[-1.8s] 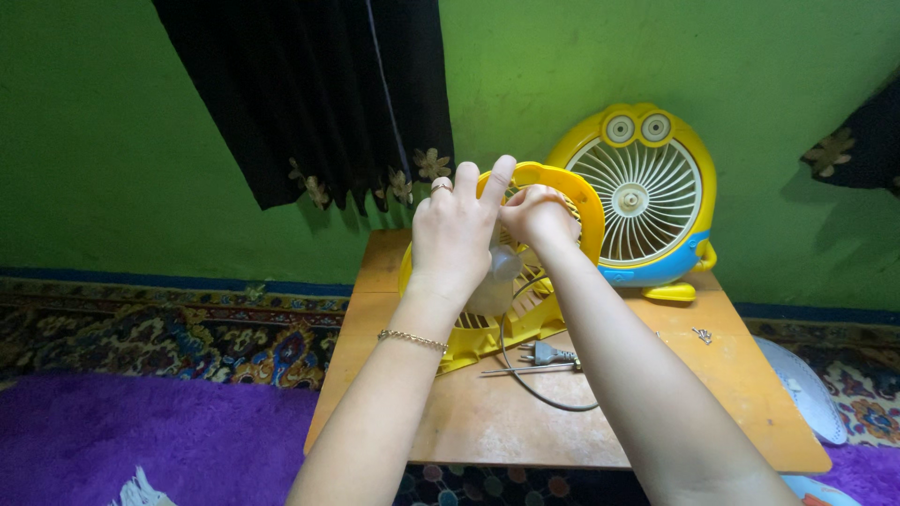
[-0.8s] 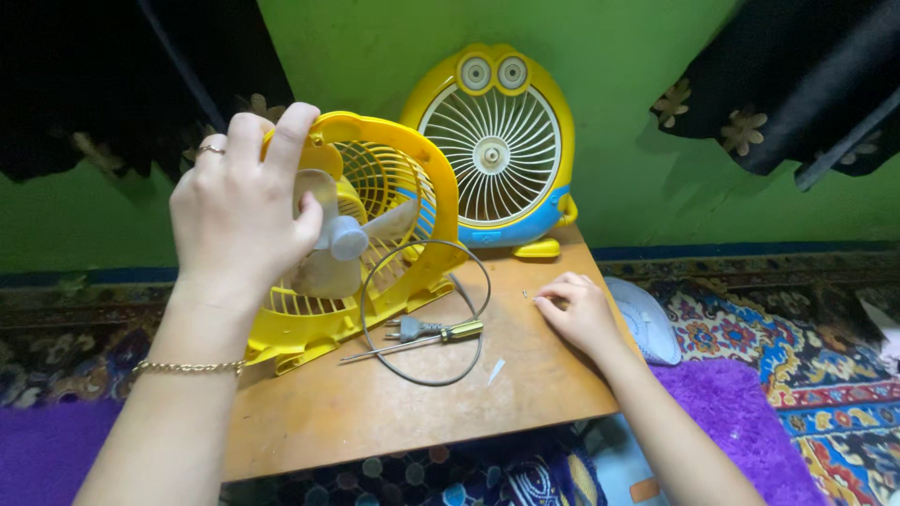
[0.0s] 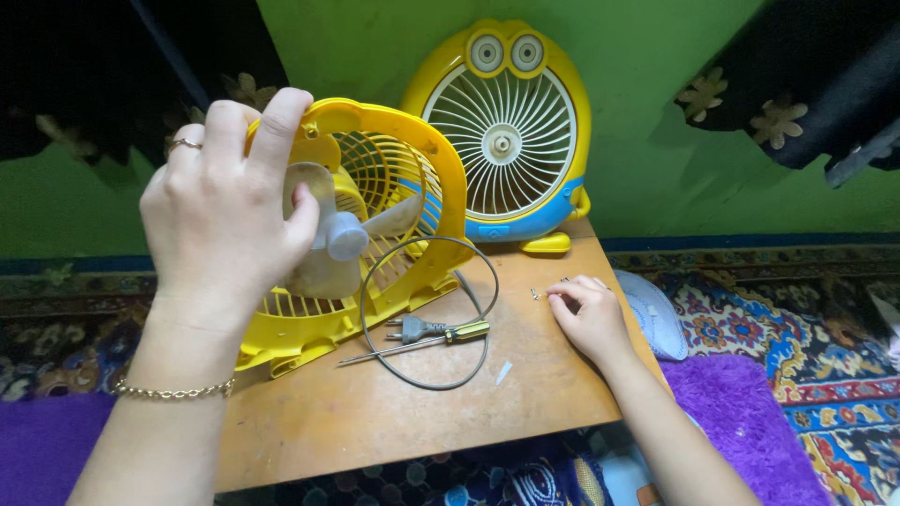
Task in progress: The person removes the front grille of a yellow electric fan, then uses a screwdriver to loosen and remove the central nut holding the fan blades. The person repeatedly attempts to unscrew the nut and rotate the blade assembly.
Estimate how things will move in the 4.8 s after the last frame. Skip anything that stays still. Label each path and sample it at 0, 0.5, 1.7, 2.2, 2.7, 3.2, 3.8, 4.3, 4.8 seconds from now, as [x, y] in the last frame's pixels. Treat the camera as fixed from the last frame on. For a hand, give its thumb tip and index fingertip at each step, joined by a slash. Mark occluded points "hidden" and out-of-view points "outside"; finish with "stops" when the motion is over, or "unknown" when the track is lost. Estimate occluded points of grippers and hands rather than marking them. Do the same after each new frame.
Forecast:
yellow fan rear housing with blades: [342, 236] [342, 235] [333, 238] [335, 237] [337, 238] [324, 246] [338, 248] [324, 225] [84, 242]
yellow and black handled screwdriver: [425, 342] [425, 342] [425, 342] [425, 342] [425, 342] [425, 342] [433, 332] [459, 364] [463, 336]
left hand: [294, 179]/[296, 103] [296, 179]/[295, 101] [268, 177]/[264, 92] [270, 181]/[269, 98] [266, 176]/[275, 98] [258, 180]/[276, 102] [262, 185]/[248, 103] [179, 178]/[193, 166] outside
right hand: [554, 297]/[551, 293] [599, 276]/[595, 266] [324, 250]/[338, 212] [324, 254]/[335, 216] [330, 252]/[339, 215] [414, 311]/[415, 276] [469, 341]/[462, 325] [463, 378]/[462, 351] [462, 346]/[460, 340]

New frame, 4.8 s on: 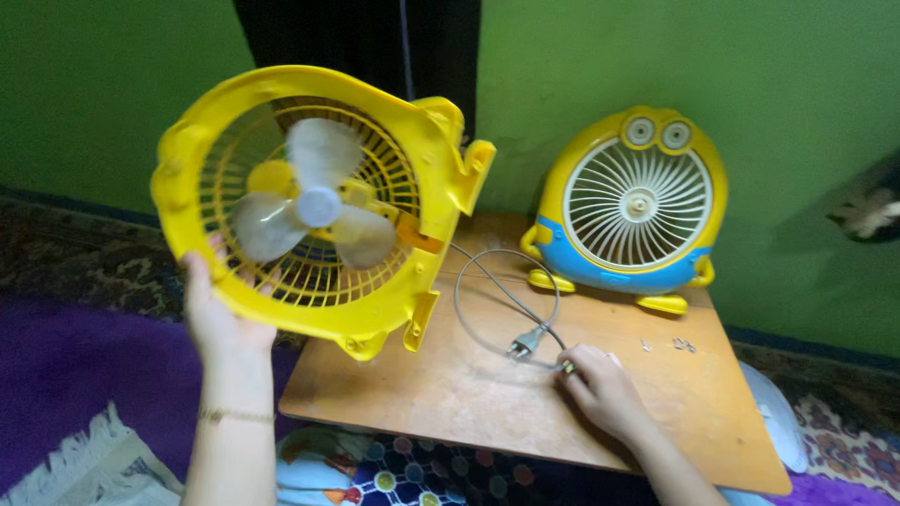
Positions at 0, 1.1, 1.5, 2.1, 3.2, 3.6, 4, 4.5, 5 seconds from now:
yellow fan rear housing with blades: [316, 208] [457, 325] [513, 346] [530, 367] [532, 358] [539, 348] [540, 332] [552, 316] [544, 328]
yellow and black handled screwdriver: [565, 367] [625, 332] [646, 321] [682, 382] [596, 341] [590, 336] [592, 324] [597, 292] [600, 293]
left hand: [186, 258]/[217, 233] [327, 289]/[351, 283] [419, 267]/[434, 268] [469, 274]/[478, 284] [494, 287]/[489, 263] [496, 279]/[494, 259] [505, 266]/[505, 250] [570, 291]/[580, 273] [581, 315]/[594, 316]
right hand: [564, 374]/[564, 368] [576, 310]/[575, 278] [630, 346]/[620, 326] [719, 410]/[715, 393] [604, 351]/[609, 333] [589, 347]/[596, 326] [581, 331]/[594, 321] [585, 296]/[589, 292] [589, 295]/[587, 285]

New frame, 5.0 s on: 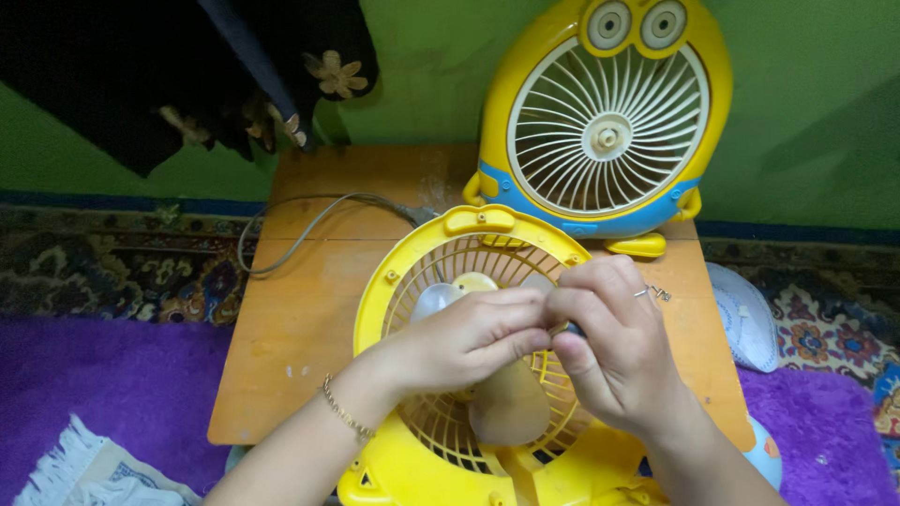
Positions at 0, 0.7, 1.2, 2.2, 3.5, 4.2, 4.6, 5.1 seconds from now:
yellow and black handled screwdriver: [570, 330] [552, 330] hidden hidden hidden hidden [560, 344] [549, 351]
left hand: [545, 346]/[566, 336] [549, 349]/[553, 343] [545, 339]/[559, 336] [559, 349]/[572, 326] [555, 343]/[580, 329] [553, 357]/[564, 338] [521, 368]/[543, 331] [503, 366]/[532, 348]
right hand: [552, 333]/[550, 307] [574, 325]/[576, 288] [576, 308]/[564, 299] [544, 318]/[535, 314] [564, 337]/[591, 314] [551, 347]/[590, 324] [582, 349]/[601, 322] [611, 377]/[582, 347]

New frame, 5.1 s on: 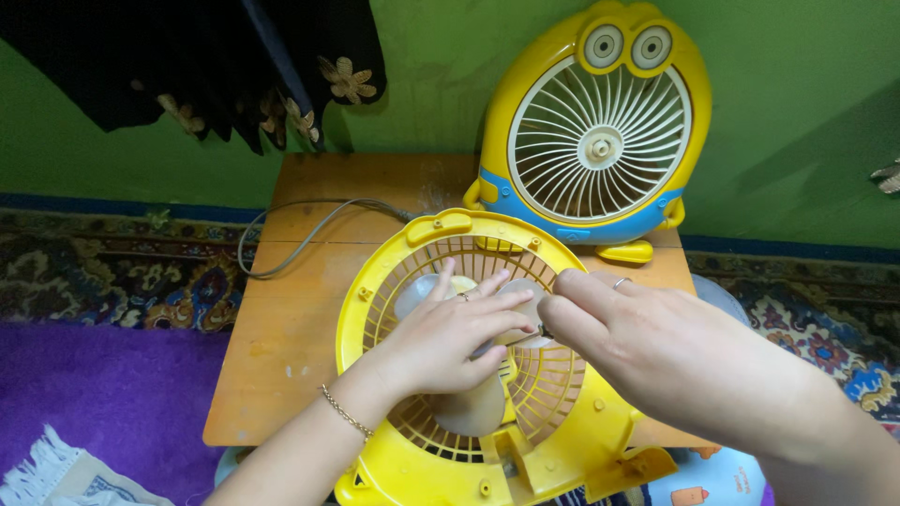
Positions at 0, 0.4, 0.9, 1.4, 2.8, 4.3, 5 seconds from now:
yellow fan rear housing with blades: [478, 360] [480, 354] [484, 343] [490, 333] [489, 328] [494, 345] [494, 345]
yellow and black handled screwdriver: [541, 332] [523, 331] hidden hidden [537, 322] hidden hidden
left hand: [497, 353]/[525, 336] [508, 352]/[550, 310] [526, 340]/[547, 316] [526, 342]/[553, 316] [535, 349]/[549, 316] [531, 347]/[560, 321] [534, 349]/[565, 317]
right hand: [598, 354]/[571, 327] [578, 379]/[551, 349] [533, 340]/[559, 314] [580, 350]/[542, 312] [591, 373]/[556, 339] [577, 369]/[538, 351] [579, 368]/[555, 343]

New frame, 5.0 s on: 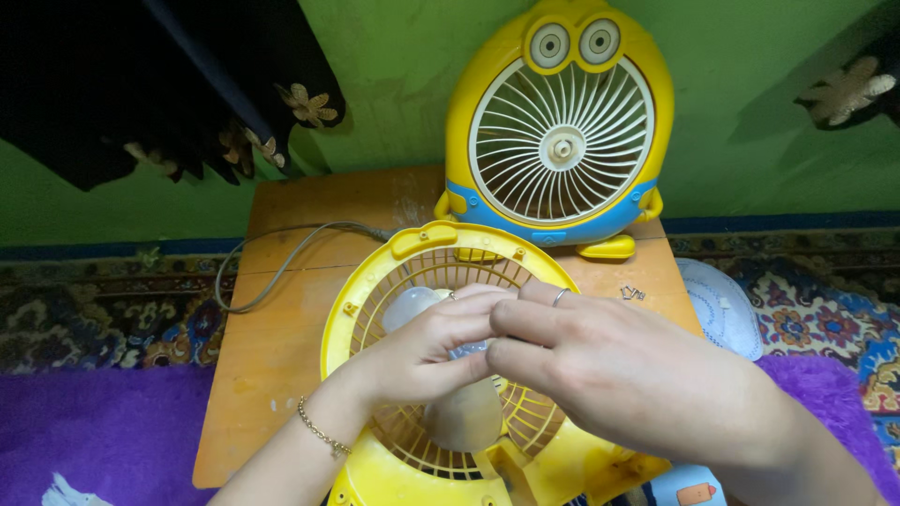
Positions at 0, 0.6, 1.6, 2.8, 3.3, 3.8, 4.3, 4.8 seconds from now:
yellow and black handled screwdriver: hidden hidden hidden hidden hidden hidden [534, 343] [481, 349]
left hand: [503, 368]/[532, 331] [504, 377]/[511, 335] [501, 374]/[525, 329] [505, 365]/[520, 317] [497, 359]/[524, 322] [509, 367]/[505, 326] [426, 319]/[422, 305] [370, 338]/[361, 300]
right hand: [541, 389]/[513, 366] [526, 385]/[520, 359] [528, 383]/[513, 360] [517, 376]/[502, 349] [528, 383]/[504, 360] [498, 369]/[509, 338] [593, 369]/[556, 347] [535, 361]/[501, 344]

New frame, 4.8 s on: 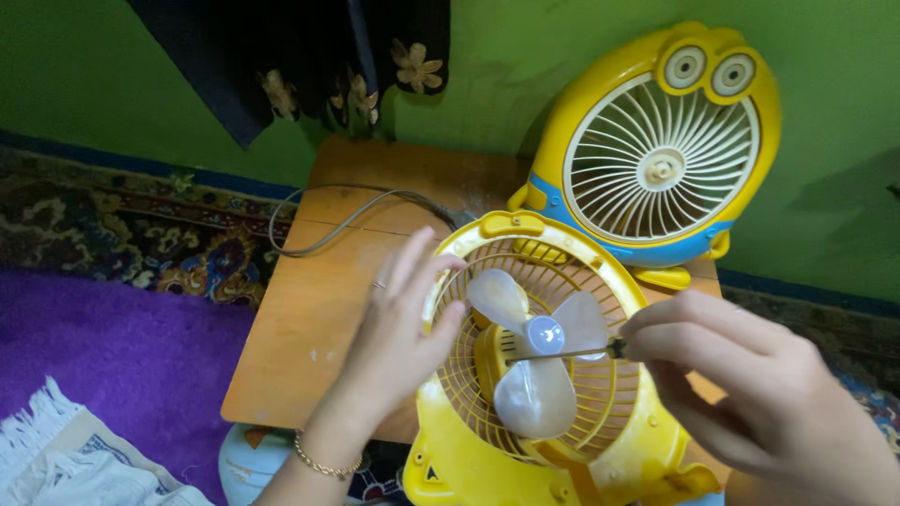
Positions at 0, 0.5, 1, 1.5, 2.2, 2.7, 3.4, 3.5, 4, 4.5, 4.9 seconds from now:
yellow fan rear housing with blades: [537, 354] [548, 357] [556, 361] [557, 364] [556, 363] [553, 347] [537, 354] stops
yellow and black handled screwdriver: [602, 350] [600, 382] [603, 380] [608, 404] [604, 388] [578, 338] [571, 348] [569, 350] [563, 359] [546, 351] [566, 362]
left hand: [459, 308]/[460, 268] [451, 343]/[493, 328] [454, 349]/[493, 340] [457, 347]/[492, 343] [455, 351]/[490, 345] [478, 306]/[499, 292] [559, 355]/[574, 329] [559, 349]/[580, 315] [557, 368]/[577, 349] [554, 357]/[580, 336] [557, 367]/[580, 349]
right hand: [658, 376]/[636, 351] [647, 401]/[623, 385] [651, 399]/[636, 386] [662, 468]/[651, 427] [640, 409]/[635, 391] [592, 325]/[617, 319] [553, 335]/[577, 326] [543, 350]/[548, 331] [575, 372]/[579, 342] [578, 345]/[570, 334] [586, 371]/[590, 347]

